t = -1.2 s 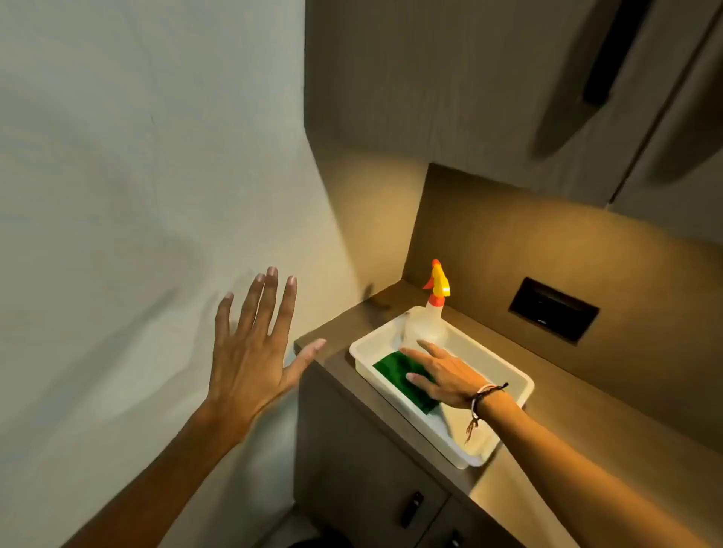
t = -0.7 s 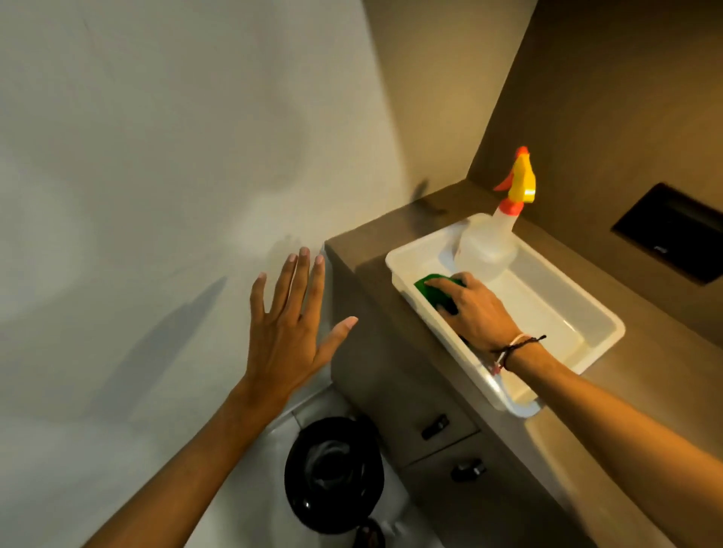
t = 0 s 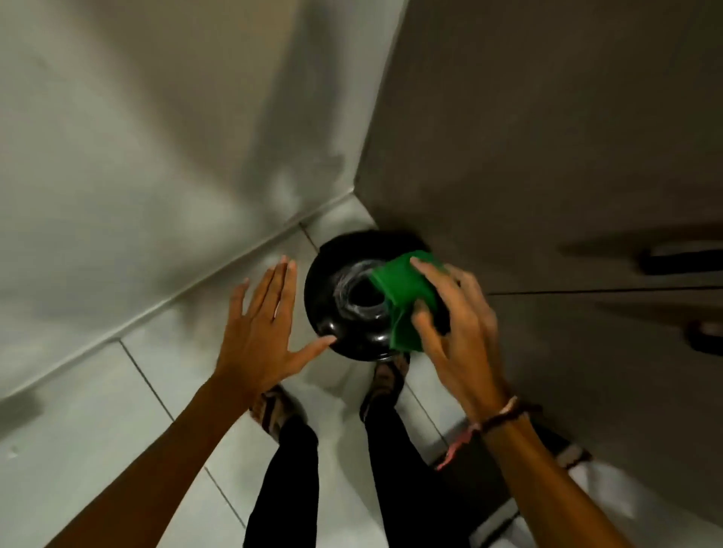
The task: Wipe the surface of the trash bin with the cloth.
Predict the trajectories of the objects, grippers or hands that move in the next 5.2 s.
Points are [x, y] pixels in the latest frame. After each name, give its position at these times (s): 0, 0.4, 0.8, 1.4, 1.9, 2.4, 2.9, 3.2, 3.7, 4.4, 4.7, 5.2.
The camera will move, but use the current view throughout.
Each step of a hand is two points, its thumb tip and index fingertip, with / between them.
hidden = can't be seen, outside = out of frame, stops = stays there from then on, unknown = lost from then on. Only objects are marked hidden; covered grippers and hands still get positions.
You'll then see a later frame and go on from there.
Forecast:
green folded cloth: [410, 299] [398, 272] [360, 301] [397, 306] [401, 292] [382, 298] [380, 323] [383, 291] [360, 295] [323, 300] [341, 332] [331, 270]
left hand: [332, 335]/[288, 268] [348, 340]/[330, 267] [352, 334]/[327, 263] [349, 339]/[327, 265] [350, 340]/[328, 266] [350, 338]/[327, 265] [351, 337]/[329, 266] [350, 340]/[327, 266] [375, 296]/[367, 269] [327, 290]/[306, 274] [354, 321]/[331, 303] [338, 263]/[331, 241]
right hand: [419, 300]/[414, 255] [393, 273]/[401, 250] [341, 314]/[344, 287] [383, 310]/[392, 287] [388, 289]/[400, 268] [359, 301]/[361, 276] [363, 327]/[360, 303] [360, 284]/[371, 261] [397, 262]/[390, 247] [393, 260]/[389, 246] stops

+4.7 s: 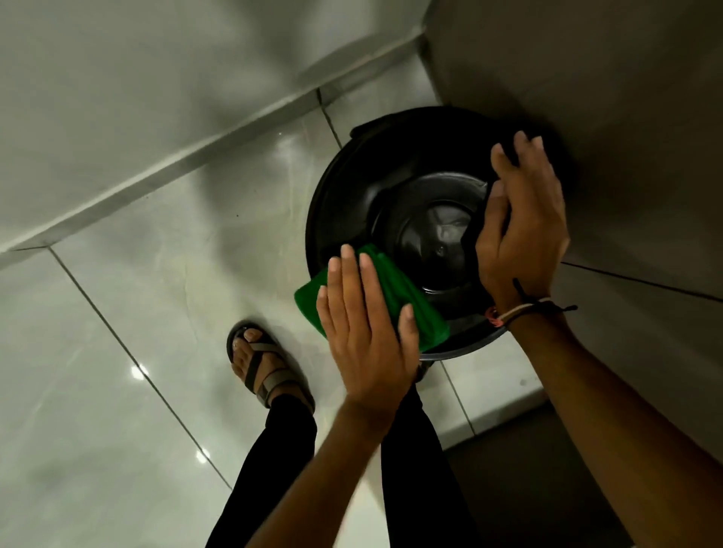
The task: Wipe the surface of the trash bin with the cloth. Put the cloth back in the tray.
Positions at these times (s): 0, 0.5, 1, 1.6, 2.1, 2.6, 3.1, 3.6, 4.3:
green folded cloth: [372, 308] [368, 186] [355, 312] [329, 196] [379, 232] [408, 157] [411, 220] hidden hidden
left hand: [401, 297]/[360, 254] [386, 173]/[378, 119] [401, 330]/[366, 266] [385, 336]/[400, 313] [429, 240]/[411, 176] [463, 151]/[461, 90] [421, 206]/[402, 152] unknown
right hand: [502, 183]/[501, 146] [502, 177]/[506, 149] [498, 178]/[503, 150] [484, 183]/[505, 145] [503, 178]/[508, 147] [506, 177]/[505, 144] [499, 174]/[501, 152] unknown

